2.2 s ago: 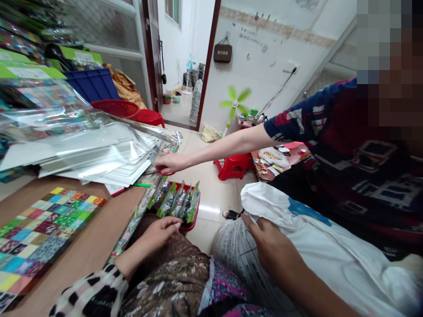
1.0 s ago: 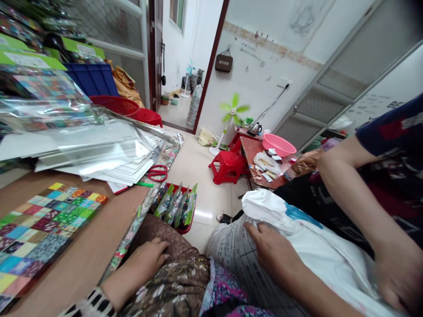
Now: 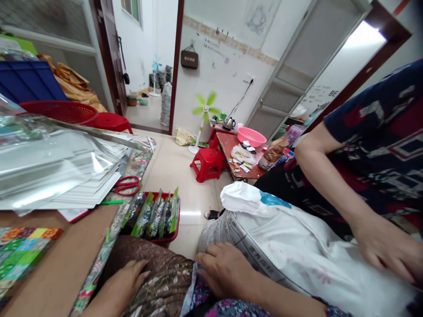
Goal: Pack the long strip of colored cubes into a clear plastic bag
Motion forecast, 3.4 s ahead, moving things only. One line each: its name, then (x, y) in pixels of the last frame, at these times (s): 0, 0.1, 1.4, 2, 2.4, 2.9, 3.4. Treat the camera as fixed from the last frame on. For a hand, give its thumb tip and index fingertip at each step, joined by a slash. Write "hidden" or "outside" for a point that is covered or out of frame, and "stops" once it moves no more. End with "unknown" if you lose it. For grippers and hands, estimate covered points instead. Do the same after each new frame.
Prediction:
right hand: (199, 275)/(199, 266) (198, 276)/(198, 268) (197, 278)/(198, 277) (196, 281)/(199, 279) stops

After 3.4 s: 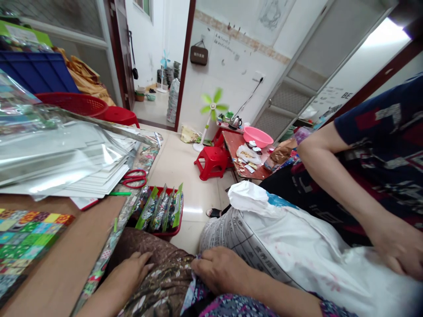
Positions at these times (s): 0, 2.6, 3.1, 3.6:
left hand: (147, 264)/(149, 255) (163, 264)/(164, 252) (135, 287)/(146, 276) (123, 297)/(144, 269)
right hand: (199, 275)/(199, 274) outside/(44, 304) outside/(52, 298) (18, 312)/(50, 303)

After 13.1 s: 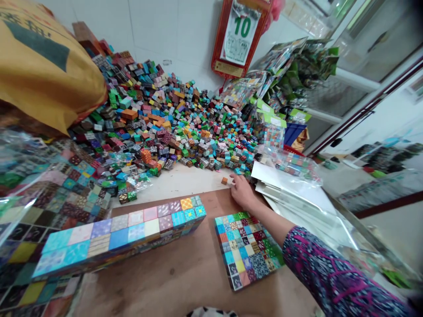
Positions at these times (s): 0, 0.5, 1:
right hand: (233, 186)/(230, 176) (246, 184)/(240, 176) (295, 266)/(289, 252)

